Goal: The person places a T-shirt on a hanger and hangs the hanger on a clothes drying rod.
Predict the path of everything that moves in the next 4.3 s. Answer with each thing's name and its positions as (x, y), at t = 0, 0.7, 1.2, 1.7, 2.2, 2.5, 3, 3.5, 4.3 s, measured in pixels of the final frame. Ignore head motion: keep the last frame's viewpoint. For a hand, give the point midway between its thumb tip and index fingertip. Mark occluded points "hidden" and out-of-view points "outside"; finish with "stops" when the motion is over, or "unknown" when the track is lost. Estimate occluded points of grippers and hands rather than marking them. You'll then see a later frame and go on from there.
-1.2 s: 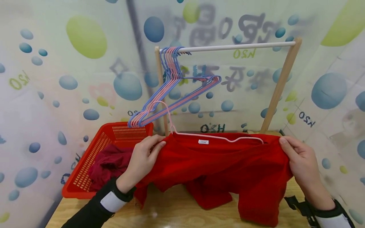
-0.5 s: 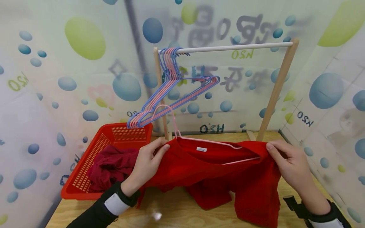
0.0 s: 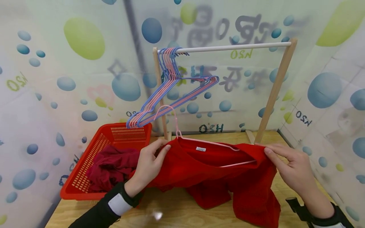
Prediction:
pink hanger: (181, 138) (185, 142) (186, 143) (183, 140) (187, 143) (189, 144) (192, 145) (195, 145) (199, 146)
left hand: (176, 146) (181, 150) (181, 151) (179, 148) (182, 151) (184, 152) (188, 152) (191, 153) (194, 154)
right hand: (267, 148) (261, 151) (257, 157) (270, 154) (261, 153) (252, 155) (244, 155) (240, 155) (234, 155)

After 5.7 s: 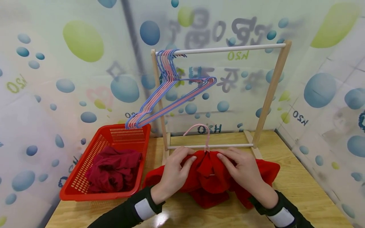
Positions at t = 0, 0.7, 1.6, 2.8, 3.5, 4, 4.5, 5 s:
red T-shirt: (213, 181) (216, 181) (216, 181) (215, 180) (217, 180) (218, 174) (222, 174) (223, 175)
pink hanger: (207, 150) (218, 150) (227, 150) (224, 148) (216, 145) (205, 136) (206, 137) (209, 140)
left hand: (201, 156) (199, 157) (160, 161) (185, 159) (179, 157) (173, 154) (175, 156) (177, 157)
right hand: (222, 155) (232, 156) (240, 155) (237, 153) (253, 156) (273, 155) (290, 155) (281, 156)

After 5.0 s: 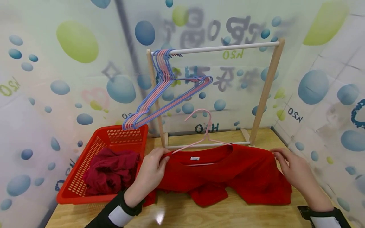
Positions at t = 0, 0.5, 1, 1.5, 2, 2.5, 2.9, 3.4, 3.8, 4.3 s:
pink hanger: (206, 139) (210, 141) (210, 142) (209, 141) (203, 138) (206, 142) (210, 143) (222, 141) (235, 138) (242, 137)
left hand: (174, 157) (177, 155) (183, 153) (182, 154) (178, 152) (180, 156) (184, 156) (185, 158) (170, 158) (170, 160)
right hand: (277, 153) (250, 155) (250, 154) (252, 156) (276, 154) (282, 161) (258, 156) (258, 153) (269, 150) (276, 150)

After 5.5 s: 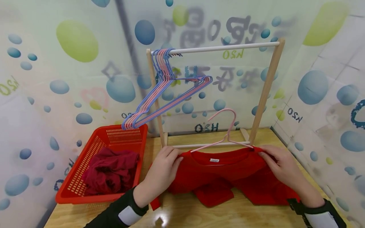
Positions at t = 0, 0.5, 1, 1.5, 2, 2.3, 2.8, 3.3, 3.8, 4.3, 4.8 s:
red T-shirt: (225, 175) (226, 174) (227, 173) (226, 172) (224, 175) (224, 173) (231, 164) (238, 155) (248, 145) (253, 131) (251, 131)
pink hanger: (226, 140) (217, 135) (213, 133) (213, 132) (218, 137) (222, 136) (238, 124) (258, 107) (274, 86) (275, 67) (265, 66)
left hand: (188, 157) (181, 154) (178, 154) (179, 155) (181, 154) (180, 150) (183, 155) (178, 154) (176, 155) (174, 155) (171, 155)
right hand: (263, 152) (271, 153) (285, 154) (281, 151) (262, 157) (268, 158) (283, 154) (295, 146) (303, 129) (308, 102) (305, 92)

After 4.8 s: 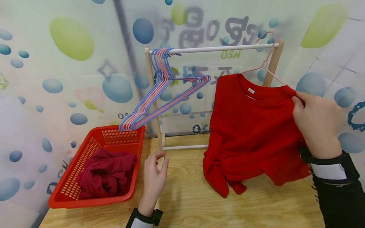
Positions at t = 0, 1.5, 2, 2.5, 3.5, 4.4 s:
red T-shirt: (254, 133) (264, 134) stops
pink hanger: (265, 67) (258, 75) stops
blue hanger: hidden hidden hidden hidden (175, 94) (184, 93)
left hand: (170, 157) (164, 156) stops
right hand: (303, 93) (253, 92) (185, 105) (155, 106) (159, 102) (170, 94)

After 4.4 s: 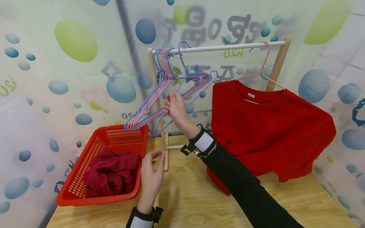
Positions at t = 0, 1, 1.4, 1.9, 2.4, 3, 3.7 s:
blue hanger: (187, 92) (197, 110) (206, 126) (217, 139) (219, 140) (215, 138) (215, 141)
left hand: (167, 155) (166, 154) (166, 154) (165, 154) (163, 154) (161, 154) (126, 153)
right hand: (173, 94) (192, 123) (203, 140) (220, 152) (228, 155) (234, 155) (238, 157)

